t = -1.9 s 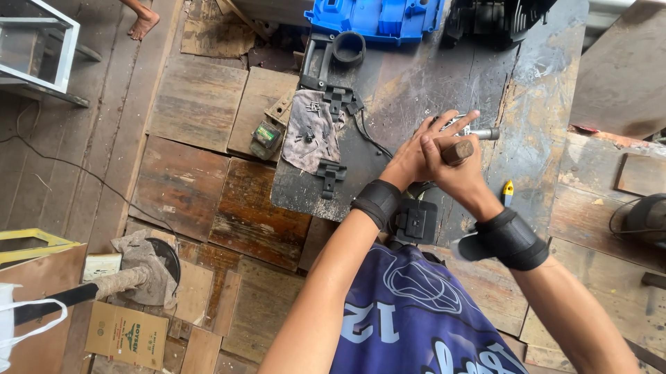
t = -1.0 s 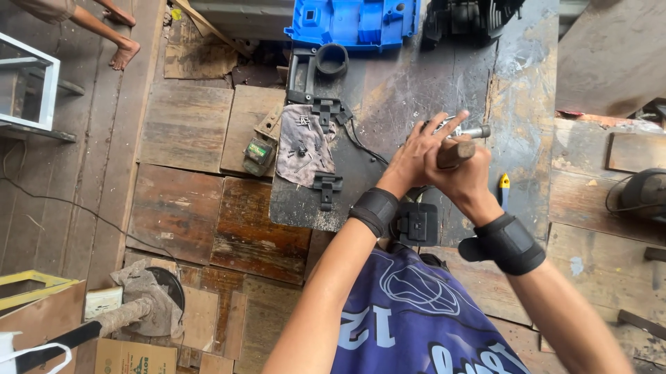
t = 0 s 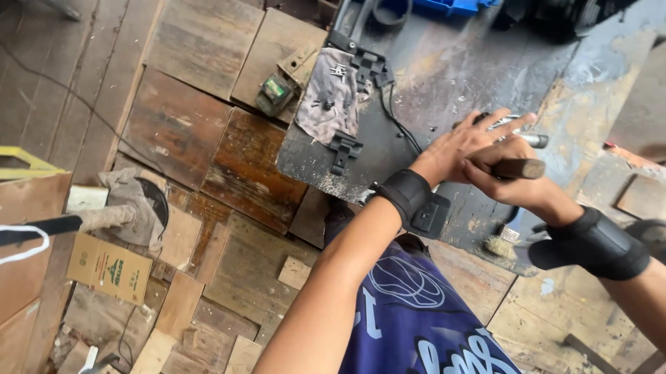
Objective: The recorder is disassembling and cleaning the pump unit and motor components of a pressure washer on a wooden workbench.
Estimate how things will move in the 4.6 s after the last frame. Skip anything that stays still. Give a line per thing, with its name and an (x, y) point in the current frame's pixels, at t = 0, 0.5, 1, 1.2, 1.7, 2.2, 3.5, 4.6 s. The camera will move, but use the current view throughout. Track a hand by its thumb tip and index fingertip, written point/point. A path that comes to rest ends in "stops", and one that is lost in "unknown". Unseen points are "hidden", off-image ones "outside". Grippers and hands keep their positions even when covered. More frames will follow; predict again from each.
wooden-handled screwdriver: (513, 168) (518, 166) (513, 170) (515, 181) (516, 186) (500, 190) (524, 191) (550, 186)
metal pump and motor unit: (487, 140) (502, 139) (499, 148) (497, 154) (500, 159) (496, 162) (501, 152) (506, 157)
left hand: (497, 168)/(529, 145) (505, 167)/(533, 147) (491, 182)/(533, 155) (481, 191)/(527, 166) (484, 187)/(525, 160) (484, 198)/(521, 170) (503, 175)/(535, 156) (493, 182)/(537, 149)
right hand: (467, 171)/(480, 184) (490, 134)/(483, 164) (479, 182)/(490, 180) (488, 175)/(492, 174) (487, 177)/(502, 189) (493, 173)/(485, 199) (544, 163)/(506, 178) (547, 172)/(514, 187)

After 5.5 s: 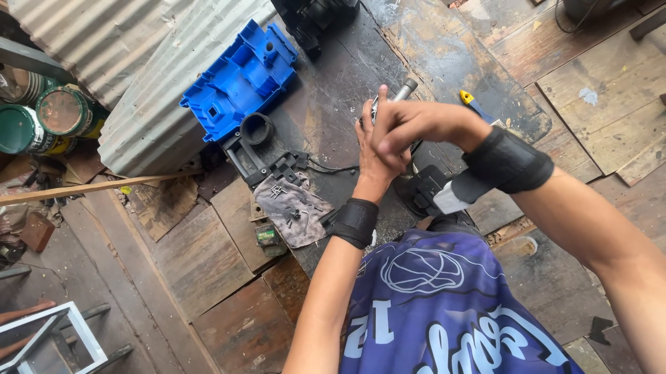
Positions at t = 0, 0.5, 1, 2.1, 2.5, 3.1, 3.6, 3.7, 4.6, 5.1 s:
wooden-handled screwdriver: (401, 140) (392, 140) (388, 142) (388, 140) (388, 138) (393, 140) (397, 135) (396, 136) (490, 89) (492, 149)
metal pump and motor unit: (387, 119) (387, 115) (382, 121) (379, 120) (385, 121) (383, 120) (387, 115) (387, 118) (407, 133) (401, 126)
left hand: (405, 140)/(399, 100) (407, 128)/(402, 98) (402, 141)/(400, 102) (404, 141)/(395, 108) (405, 135)/(408, 113) (407, 152)/(409, 114) (408, 131)/(405, 103) (409, 129)/(404, 101) (398, 167)/(414, 99) (399, 156)/(397, 106)
right hand: (386, 149)/(395, 157) (382, 134)/(389, 155) (366, 151)/(387, 154) (375, 139)/(403, 149) (383, 127)/(388, 154) (383, 135)/(401, 154) (391, 120)/(400, 148) (392, 119)/(399, 149) (457, 94)/(466, 98) (422, 197)/(439, 177)

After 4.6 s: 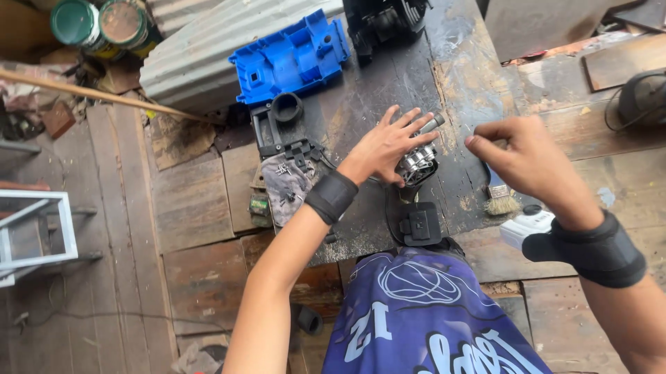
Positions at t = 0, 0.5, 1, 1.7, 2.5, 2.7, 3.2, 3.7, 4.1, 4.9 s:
wooden-handled screwdriver: (499, 148) (493, 204) (497, 206) (477, 105) (512, 169) (453, 200) (413, 214) (437, 201) (510, 220) (519, 193)
metal pump and motor unit: (415, 158) (415, 149) (418, 144) (413, 155) (404, 138) (404, 138) (404, 138) (404, 138) (386, 151) (382, 138)
black switch box with cable: (315, 152) (315, 152) (315, 152) (315, 152) (315, 152) (315, 152) (336, 203) (348, 212) (427, 254) (455, 218)
left hand: (398, 185)/(436, 129) (403, 175)/(419, 129) (429, 163)/(406, 122) (433, 152)/(379, 132) (327, 209)/(323, 198) (337, 226)/(333, 210) (338, 235)/(331, 218) (328, 231)/(322, 216) (366, 183)/(380, 125) (377, 163)/(365, 111)
right hand: (468, 140)/(477, 147) (411, 221)/(435, 209) (418, 216)/(439, 177) (451, 154)/(418, 135) (448, 191)/(447, 183) (388, 217)/(384, 199) (361, 215)/(362, 207) (376, 226)/(380, 216) (446, 250)/(438, 236) (451, 216)/(459, 208)

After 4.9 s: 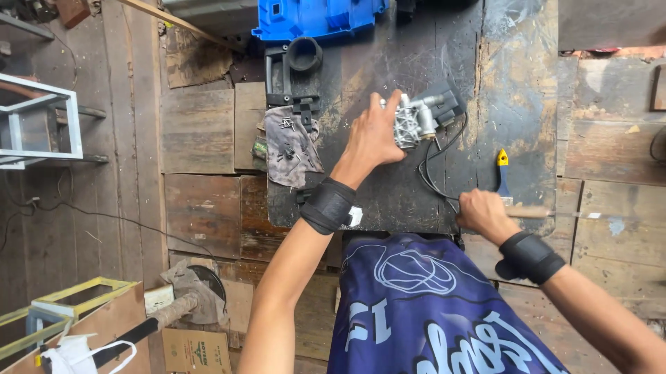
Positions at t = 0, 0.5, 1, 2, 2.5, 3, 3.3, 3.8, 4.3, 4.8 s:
wooden-handled screwdriver: (543, 213) (530, 246) (541, 203) (514, 190) (542, 150) (484, 145) (443, 164) (436, 178) (467, 240) (502, 231)
metal pump and motor unit: (409, 123) (412, 124) (396, 127) (392, 131) (388, 140) (390, 137) (361, 121) stops
black switch box with cable: (465, 220) (461, 239) (480, 199) (499, 187) (490, 173) stops
left hand: (395, 151)/(397, 89) (399, 151)/(401, 91) (417, 157)/(367, 118) (405, 162)/(382, 125) (374, 171)/(389, 115) (378, 170)/(406, 100) (347, 143)/(338, 98) (309, 164)/(316, 156) (342, 161)/(345, 159) (330, 164)/(332, 158)
right hand: (462, 216)/(473, 210) (463, 210)/(473, 212) (476, 164)/(484, 166) (490, 139)/(489, 142) (517, 113)/(506, 127) (444, 132)/(444, 140) (416, 158)/(419, 151) (414, 169)/(425, 171) (447, 216)/(453, 220) (470, 200)/(482, 211)

